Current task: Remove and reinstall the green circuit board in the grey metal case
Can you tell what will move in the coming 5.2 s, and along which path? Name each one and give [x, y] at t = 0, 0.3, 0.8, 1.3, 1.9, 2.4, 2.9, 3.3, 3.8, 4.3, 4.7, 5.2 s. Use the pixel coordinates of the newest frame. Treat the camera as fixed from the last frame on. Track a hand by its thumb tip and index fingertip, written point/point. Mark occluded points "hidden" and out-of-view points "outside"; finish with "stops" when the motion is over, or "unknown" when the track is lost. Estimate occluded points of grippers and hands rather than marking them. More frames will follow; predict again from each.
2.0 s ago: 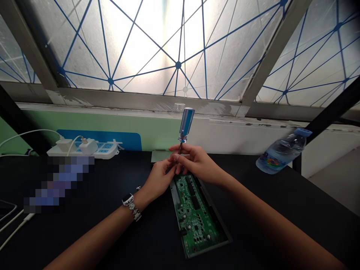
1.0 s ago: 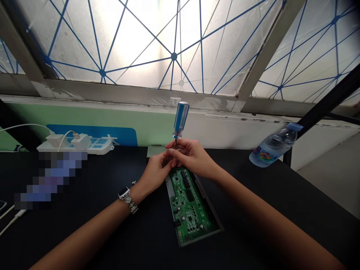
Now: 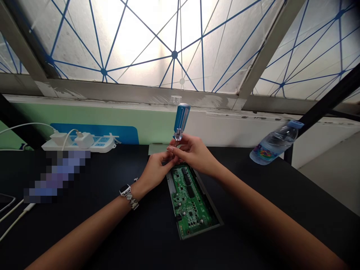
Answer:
blue-handled screwdriver: [177, 140] [176, 136] [177, 137] [199, 140] [214, 160] [212, 161] [212, 162] [211, 163] [217, 161] [215, 163] stops
small silver screw: hidden hidden hidden [170, 178] [169, 178] [169, 179] [166, 178] [168, 180] [160, 171] [140, 178] [138, 178] hidden
left hand: [180, 158]/[181, 162] [177, 159]/[178, 157] [175, 157]/[175, 155] [162, 176]/[164, 174] [167, 185]/[168, 181] [166, 182]/[169, 184] [165, 179]/[167, 178] [165, 181]/[168, 183] [155, 174]/[157, 176] [136, 178]/[138, 181] [136, 181]/[140, 179] [138, 179]/[141, 182]
right hand: [168, 149]/[170, 146] [171, 148]/[176, 149] [172, 148]/[173, 153] [187, 151]/[185, 151] [200, 165]/[204, 163] [198, 166]/[202, 165] [198, 164]/[202, 164] [197, 163]/[199, 166] [204, 158]/[207, 166] [201, 162]/[203, 170] [199, 164]/[200, 172] [199, 164]/[201, 172]

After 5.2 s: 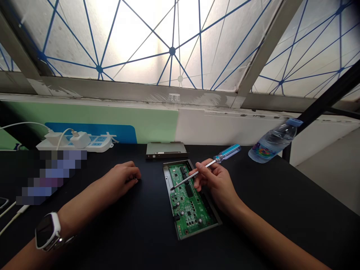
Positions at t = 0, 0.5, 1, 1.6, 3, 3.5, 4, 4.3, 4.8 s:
blue-handled screwdriver: [211, 163] [212, 163] [220, 163] [202, 176] [193, 157] stops
green circuit board: [188, 198] [188, 198] [188, 198] [188, 198] [177, 186] [174, 185] [169, 179] [168, 181] [166, 185]
grey metal case: [191, 198] [191, 198] [191, 198] [190, 194] [183, 187] [183, 186] [182, 183] [181, 182] [183, 187]
left hand: [136, 179]/[139, 182] [137, 180]/[140, 177] [157, 192]/[161, 170] [181, 246]/[180, 183] [176, 226]/[159, 157] [177, 228]/[160, 158] [163, 187]/[160, 158] [159, 171]/[162, 160] [157, 178]/[158, 162]
right hand: [197, 163]/[199, 171] [199, 162]/[200, 170] [211, 151]/[213, 163] [201, 173]/[202, 177] [179, 174]/[187, 184] [175, 175]/[183, 184] [170, 175]/[179, 183] [169, 177]/[178, 184] [181, 176]/[179, 177]

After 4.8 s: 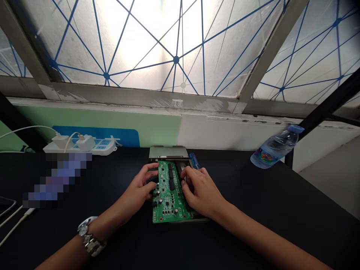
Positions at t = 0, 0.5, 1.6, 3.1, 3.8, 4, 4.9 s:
green circuit board: [170, 191] [168, 193] [173, 180] [179, 171] [176, 171] [175, 172] [180, 186]
left hand: [161, 183]/[161, 166] [160, 175]/[159, 167] [157, 167]/[155, 155] [169, 204]/[167, 171] [165, 201]/[165, 169] [169, 207]/[168, 169] [187, 249]/[185, 181]
right hand: [184, 181]/[182, 182] [182, 183]/[179, 180] [183, 173]/[190, 182] [194, 171]/[199, 180] [186, 173]/[192, 175] [185, 174]/[186, 174] [182, 183]/[176, 180]

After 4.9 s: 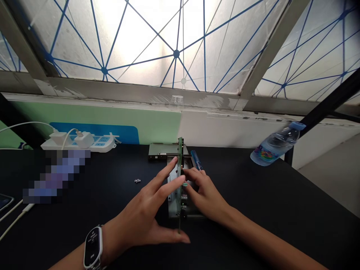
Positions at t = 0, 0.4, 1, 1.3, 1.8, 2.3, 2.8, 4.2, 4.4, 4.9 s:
green circuit board: [181, 182] [178, 177] [169, 178] [166, 176] [176, 170] [174, 171] [178, 178] [175, 184] [171, 186] [176, 173]
left hand: [187, 245]/[186, 177] [173, 190]/[164, 156] [164, 169]/[166, 159] [164, 167]/[164, 158] [162, 164]/[161, 153] [162, 168]/[160, 146] [173, 178]/[172, 168] [167, 171]/[159, 155] [168, 172]/[162, 154] [161, 165]/[158, 155]
right hand: [182, 180]/[176, 177] [180, 178]/[171, 175] [182, 177]/[168, 181] [192, 184]/[173, 177] [192, 174]/[188, 173] [188, 172]/[180, 173] [186, 176]/[176, 177] [185, 208]/[195, 152] [180, 230]/[186, 161] [188, 178]/[186, 190]

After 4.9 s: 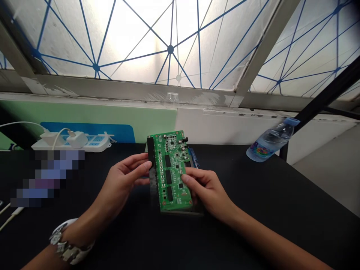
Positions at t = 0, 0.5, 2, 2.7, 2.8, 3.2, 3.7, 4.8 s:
green circuit board: [170, 171] [167, 179] [164, 170] [166, 169] [166, 169] [163, 170] [163, 163] [172, 166]
left hand: [154, 163]/[152, 154] [163, 171]/[163, 165] [137, 158]/[145, 163] [138, 158]/[147, 159] [139, 159]/[146, 157] [134, 159]/[139, 151] [134, 152]/[145, 145] [140, 151]/[157, 150]
right hand: [182, 176]/[180, 187] [175, 180]/[172, 192] [189, 171]/[188, 164] [190, 170]/[191, 163] [190, 170]/[191, 162] [196, 169]/[189, 173] [188, 170]/[192, 164] [208, 155]/[193, 171]

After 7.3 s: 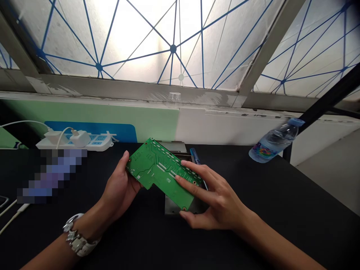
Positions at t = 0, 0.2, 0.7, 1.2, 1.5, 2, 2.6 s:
green circuit board: [165, 173] [165, 174] [165, 175] [165, 173] [166, 176] [166, 174] [154, 163]
left hand: [131, 154]/[148, 151] [134, 155]/[150, 152] [132, 158]/[149, 155] [135, 155]/[152, 152] [139, 156]/[156, 153] [135, 155]/[153, 151] [118, 148]/[134, 142]
right hand: [183, 210]/[176, 179] [182, 211]/[171, 177] [183, 222]/[186, 185] [180, 213]/[170, 173] [176, 214]/[168, 171] [176, 217]/[168, 173] [181, 213]/[172, 174]

